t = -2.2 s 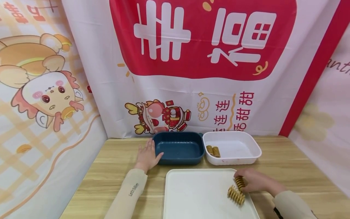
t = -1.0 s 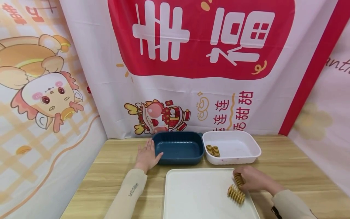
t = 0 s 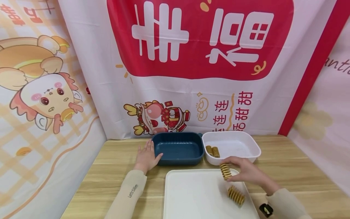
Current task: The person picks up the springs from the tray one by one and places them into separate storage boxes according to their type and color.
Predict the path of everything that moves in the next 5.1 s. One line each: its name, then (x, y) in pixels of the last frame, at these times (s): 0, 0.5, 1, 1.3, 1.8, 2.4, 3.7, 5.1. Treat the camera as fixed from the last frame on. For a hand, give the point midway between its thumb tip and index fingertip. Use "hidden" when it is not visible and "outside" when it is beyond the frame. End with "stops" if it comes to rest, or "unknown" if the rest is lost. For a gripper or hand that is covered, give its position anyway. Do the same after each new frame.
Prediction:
yellow coil spring: (225, 171) (222, 169) (221, 168) (220, 167) (219, 166) (219, 164) (216, 146) (219, 145)
right hand: (220, 171) (217, 169) (217, 167) (217, 166) (217, 166) (216, 163) (213, 146) (215, 145)

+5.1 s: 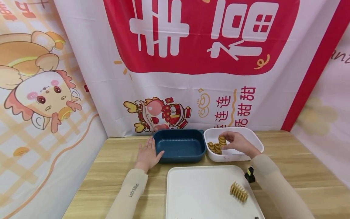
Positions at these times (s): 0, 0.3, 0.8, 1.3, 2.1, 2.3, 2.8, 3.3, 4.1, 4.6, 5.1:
yellow coil spring: (222, 142) (223, 146) (223, 147) (221, 147) (229, 149) stops
right hand: (217, 142) (218, 147) (217, 148) (215, 149) (222, 145) (222, 146) (222, 159) (225, 185) (233, 196) (235, 192) (236, 190)

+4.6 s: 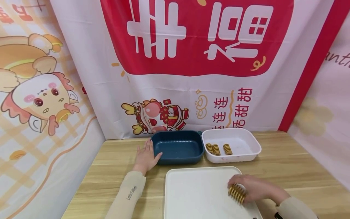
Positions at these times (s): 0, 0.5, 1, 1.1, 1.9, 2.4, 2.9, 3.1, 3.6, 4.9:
yellow coil spring: (237, 193) (239, 192) (238, 191) (238, 191) (237, 192) (239, 192) (238, 192) (239, 190) (240, 186) (226, 170)
yellow coil spring: (236, 195) (237, 193) (237, 192) (237, 192) (235, 193) (237, 193) (236, 193) (236, 193) (233, 193) (244, 190)
right hand: (233, 193) (234, 191) (234, 192) (234, 192) (232, 193) (235, 190) (235, 188) (236, 187) (235, 185) (222, 168)

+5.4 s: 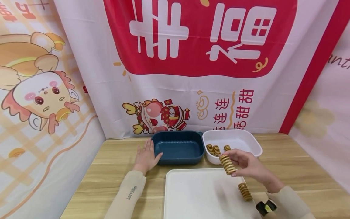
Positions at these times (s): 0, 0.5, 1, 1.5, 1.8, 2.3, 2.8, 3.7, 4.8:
yellow coil spring: (228, 164) (229, 151) (230, 140) (232, 140) (234, 145) (227, 149) stops
right hand: (224, 163) (226, 151) (226, 140) (228, 140) (229, 147) (223, 151) (223, 151) (228, 150) (239, 191)

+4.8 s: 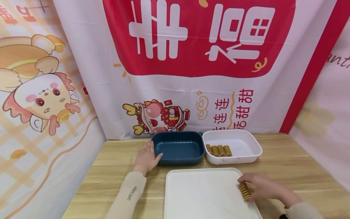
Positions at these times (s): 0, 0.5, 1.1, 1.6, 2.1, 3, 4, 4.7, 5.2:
yellow coil spring: (244, 192) (243, 191) (241, 191) (226, 174) (216, 171) (222, 157) (233, 149) stops
right hand: (239, 191) (238, 192) (234, 192) (220, 173) (211, 169) (218, 155) (228, 150) (231, 144) (243, 140)

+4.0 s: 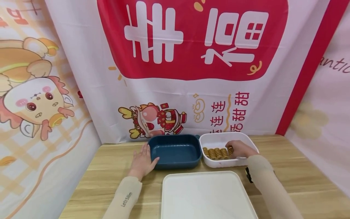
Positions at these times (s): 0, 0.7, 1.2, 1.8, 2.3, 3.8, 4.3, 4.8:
left hand: (151, 152) (151, 152) (151, 152) (152, 151) (162, 162) unknown
right hand: (225, 153) (228, 146) (240, 143) (239, 144) unknown

